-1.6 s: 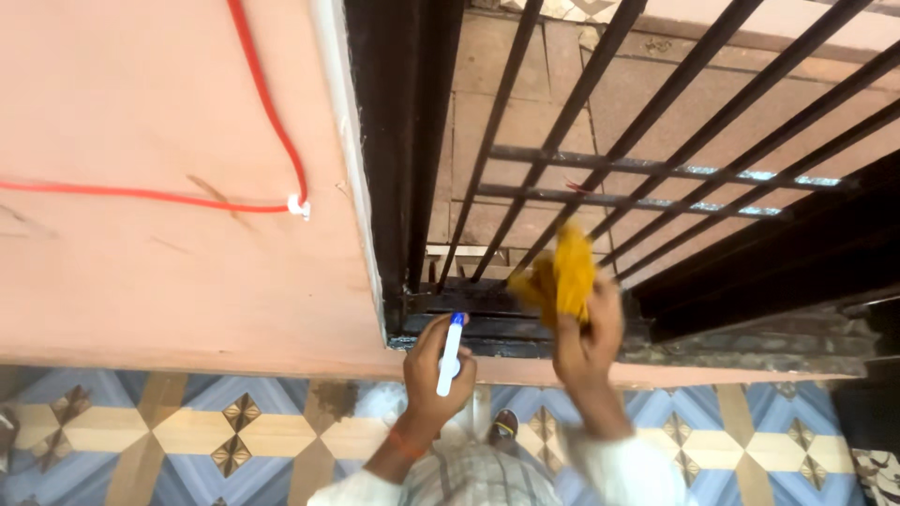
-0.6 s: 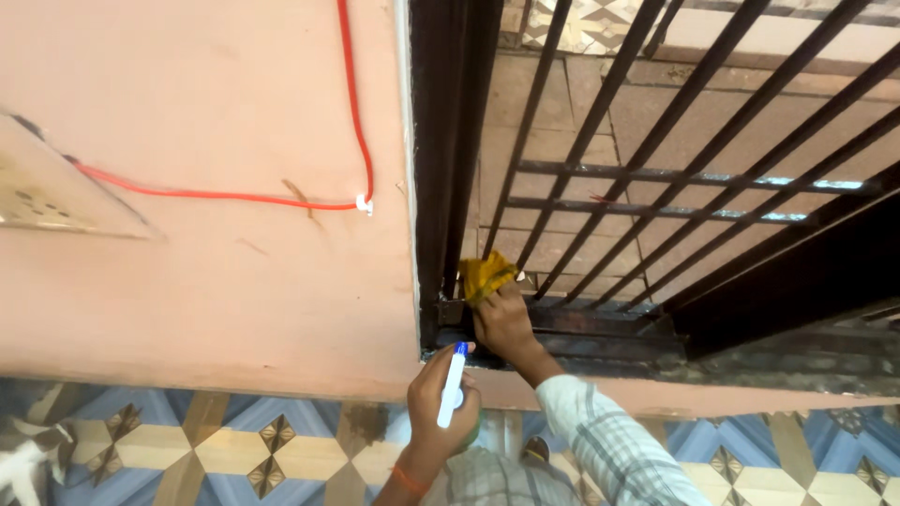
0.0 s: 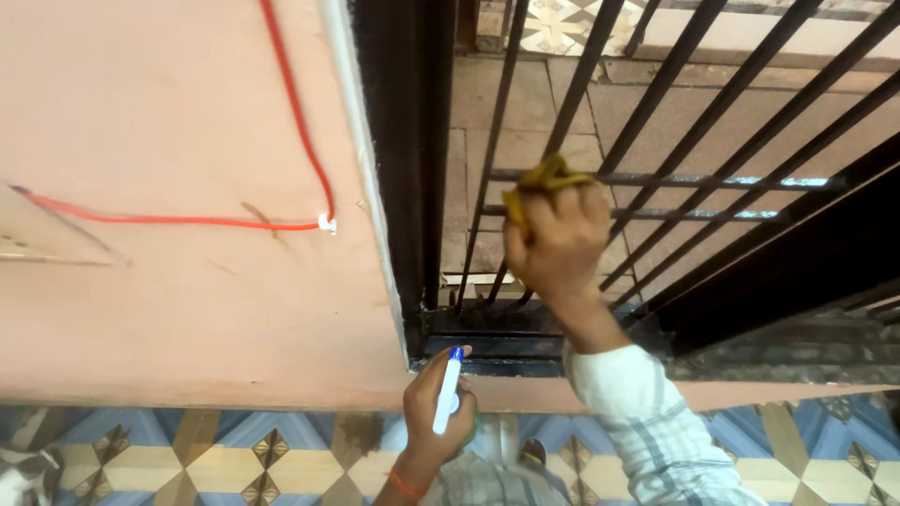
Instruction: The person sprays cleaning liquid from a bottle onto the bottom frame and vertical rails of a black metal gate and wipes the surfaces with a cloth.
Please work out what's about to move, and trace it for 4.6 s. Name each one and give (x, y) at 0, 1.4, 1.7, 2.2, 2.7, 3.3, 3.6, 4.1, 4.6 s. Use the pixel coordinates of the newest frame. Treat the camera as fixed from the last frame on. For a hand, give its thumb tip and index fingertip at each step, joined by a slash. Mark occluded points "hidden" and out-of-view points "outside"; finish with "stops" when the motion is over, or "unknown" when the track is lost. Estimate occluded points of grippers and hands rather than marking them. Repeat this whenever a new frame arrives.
green spray bottle with white and blue nozzle: (451, 402) (444, 401) (451, 382) (455, 377) (459, 368) (466, 369) (468, 389) (463, 369) (468, 380)
yellow cloth: (541, 188) (503, 245) (503, 250) (487, 255) (507, 255) (489, 280) (506, 263) (522, 278) (533, 259)
left hand: (461, 390)/(464, 347) (454, 389)/(456, 347) (461, 371)/(466, 332) (466, 371)/(473, 333) (467, 357)/(474, 319) (476, 362)/(484, 322) (480, 382)/(484, 341) (473, 360)/(480, 319) (477, 369)/(484, 330)
right hand: (517, 201)/(520, 198) (505, 247)/(499, 220) (499, 254)/(499, 233) (479, 263)/(478, 247) (501, 265)/(499, 245) (486, 288)/(480, 271) (501, 272)/(495, 249) (507, 288)/(520, 279) (535, 248)/(549, 237)

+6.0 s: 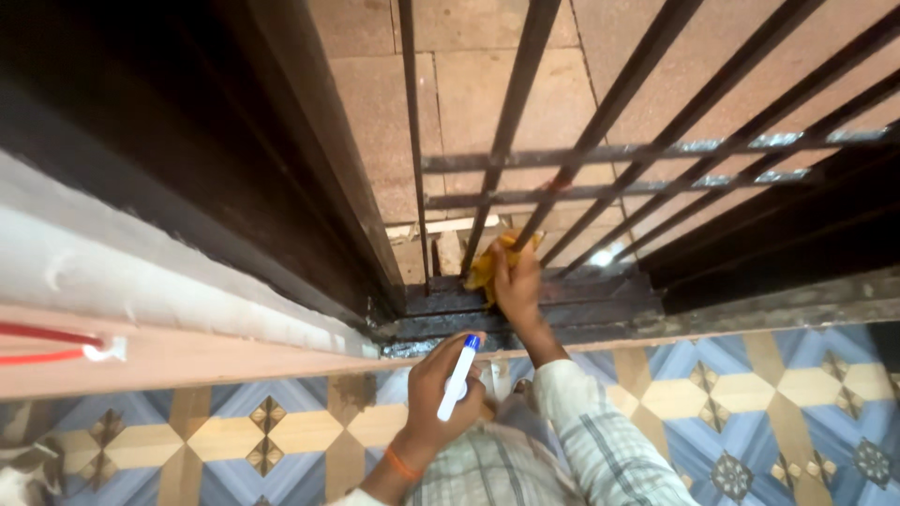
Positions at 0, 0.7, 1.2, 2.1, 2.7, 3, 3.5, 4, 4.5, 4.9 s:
green spray bottle with white and blue nozzle: (458, 391) (457, 396) (456, 397) (462, 410) (463, 407) (465, 407) (466, 408) (469, 407) (472, 412) (475, 417)
yellow cloth: (498, 259) (494, 264) (494, 239) (515, 253) (518, 245) (530, 234) (513, 256) (599, 254) (556, 241) (557, 238)
left hand: (469, 378)/(480, 335) (466, 382)/(477, 338) (467, 382)/(477, 339) (473, 391)/(482, 350) (473, 393)/(484, 348) (473, 391)/(488, 349) (478, 391)/(487, 348) (481, 390)/(494, 346) (486, 394)/(501, 354) (490, 394)/(502, 356)
right hand: (497, 242)/(499, 240) (495, 245)/(498, 240) (502, 215)/(499, 206) (530, 234)/(532, 227) (529, 222)/(530, 220) (530, 216)/(535, 211) (513, 245)/(519, 242) (598, 263)/(625, 235) (561, 212)/(567, 198) (568, 210)/(567, 208)

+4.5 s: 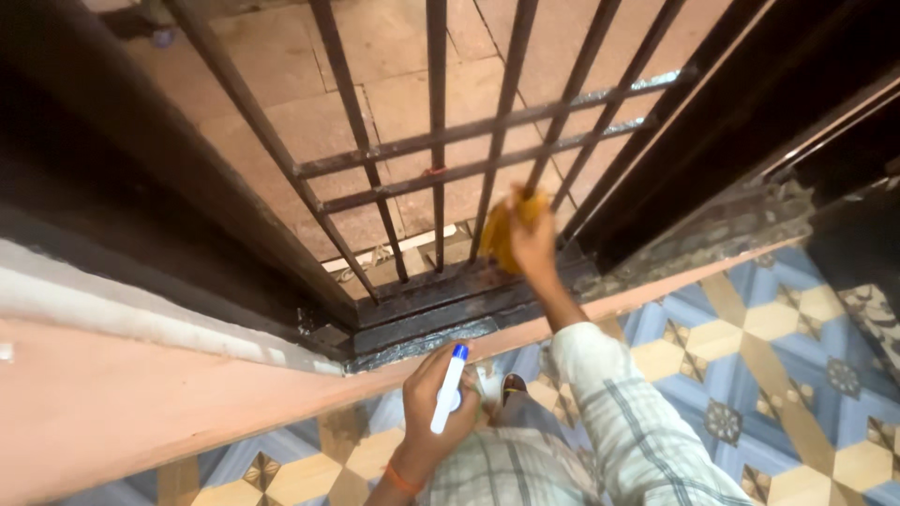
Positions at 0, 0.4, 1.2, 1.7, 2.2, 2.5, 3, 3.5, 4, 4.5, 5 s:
green spray bottle with white and blue nozzle: (451, 401) (454, 404) (446, 405) (440, 405) (462, 381) (492, 350) (480, 326) (469, 300) (475, 262) (487, 259) (491, 261)
yellow cloth: (510, 226) (512, 224) (497, 253) (493, 228) (511, 215) (508, 245) (504, 191) (498, 197) (504, 244) (560, 196) (552, 183)
left hand: (463, 381)/(469, 340) (466, 380)/(469, 342) (456, 388)/(462, 346) (450, 384)/(454, 344) (472, 367)/(479, 328) (501, 336)/(507, 296) (486, 314)/(487, 271) (473, 289)/(482, 244) (481, 244)/(492, 202) (496, 243)/(505, 208) (498, 246)/(510, 209)
right hand: (509, 199)/(512, 184) (515, 195)/(515, 194) (498, 224)/(499, 218) (496, 195)/(493, 188) (511, 182)/(510, 176) (495, 208)/(496, 206) (490, 163)/(496, 143) (480, 174)/(484, 160) (488, 248)/(500, 227) (539, 201)/(594, 166) (544, 155)/(558, 142)

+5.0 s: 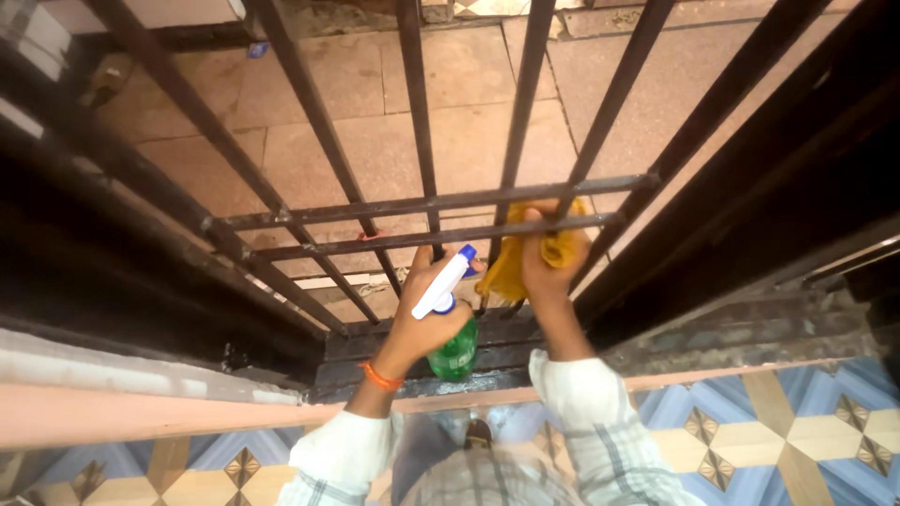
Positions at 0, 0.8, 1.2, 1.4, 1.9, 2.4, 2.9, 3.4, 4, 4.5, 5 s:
yellow cloth: (529, 250) (525, 284) (544, 248) (529, 284) (543, 255) (521, 286) (520, 291) (575, 341) (581, 260) (591, 229) (568, 275)
right hand: (525, 221)/(540, 211) (518, 248)/(522, 247) (526, 218)/(540, 217) (512, 249)/(519, 250) (526, 217)/(534, 218) (502, 266)/(510, 271) (503, 268)/(510, 270) (585, 337)/(606, 301) (582, 235)/(610, 207) (592, 218)/(636, 186) (570, 264)/(584, 242)

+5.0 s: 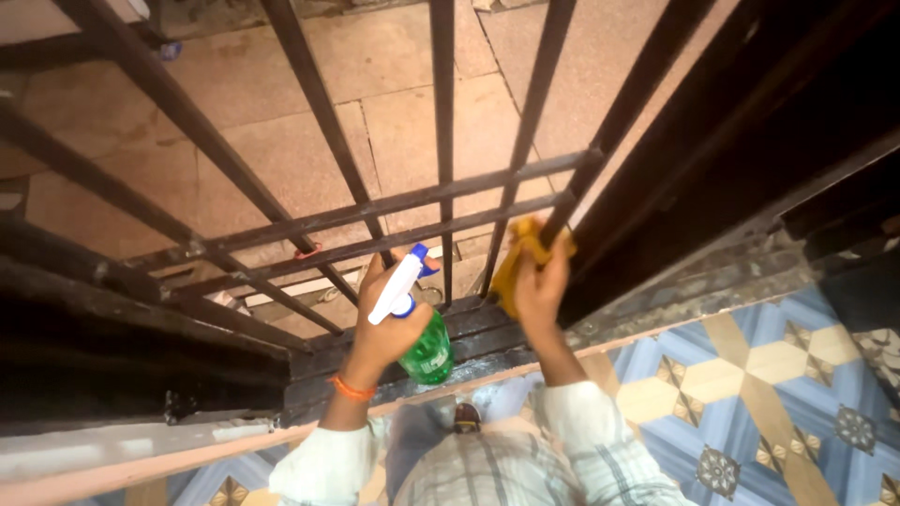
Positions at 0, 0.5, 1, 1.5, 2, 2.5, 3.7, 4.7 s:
green spray bottle with white and blue nozzle: (412, 318) (409, 321) (426, 322) (435, 315) (436, 324) (430, 318) (432, 329) (436, 327)
yellow cloth: (523, 256) (514, 277) (547, 240) (543, 254) (543, 269) (537, 266) (531, 283) (558, 255)
left hand: (420, 301)/(430, 263) (420, 310)/(428, 271) (434, 313)/(446, 275) (447, 304)/(460, 268) (448, 306)/(463, 269) (442, 302)/(453, 265) (446, 311)/(458, 271) (449, 308)/(460, 269)
right hand: (524, 243)/(534, 219) (522, 267)/(522, 249) (547, 231)/(578, 202) (548, 232)/(557, 214) (549, 246)/(555, 229) (545, 244)/(552, 228) (533, 268)/(536, 252) (568, 231)/(605, 201)

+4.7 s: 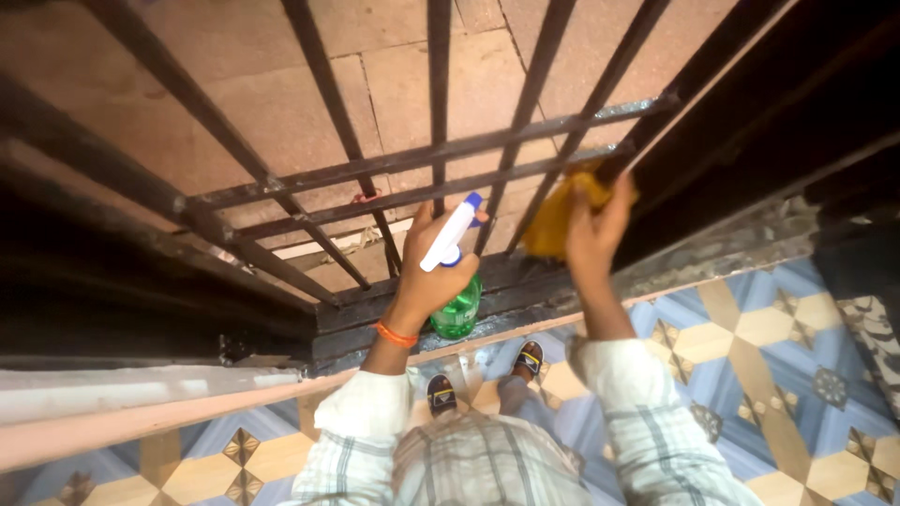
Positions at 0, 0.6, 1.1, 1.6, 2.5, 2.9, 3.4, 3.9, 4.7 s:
green spray bottle with white and blue nozzle: (453, 270) (450, 269) (450, 271) (445, 269) (442, 266) (440, 265) (434, 260) stops
yellow cloth: (570, 211) (545, 235) (562, 219) (543, 234) (529, 254) (528, 267) (606, 238) (631, 136) (620, 98)
left hand: (466, 253)/(479, 214) (466, 254)/(478, 217) (464, 254)/(478, 214) (459, 252)/(471, 214) (455, 249)/(466, 213) (454, 250)/(466, 214) (445, 244)/(458, 208) stops
right hand: (581, 187)/(621, 158) (548, 222)/(551, 205) (566, 200)/(578, 177) (548, 222)/(552, 204) (536, 248)/(540, 222) (539, 264)/(545, 236) (592, 252)/(641, 216) (571, 145)/(649, 105) (618, 83)/(663, 24)

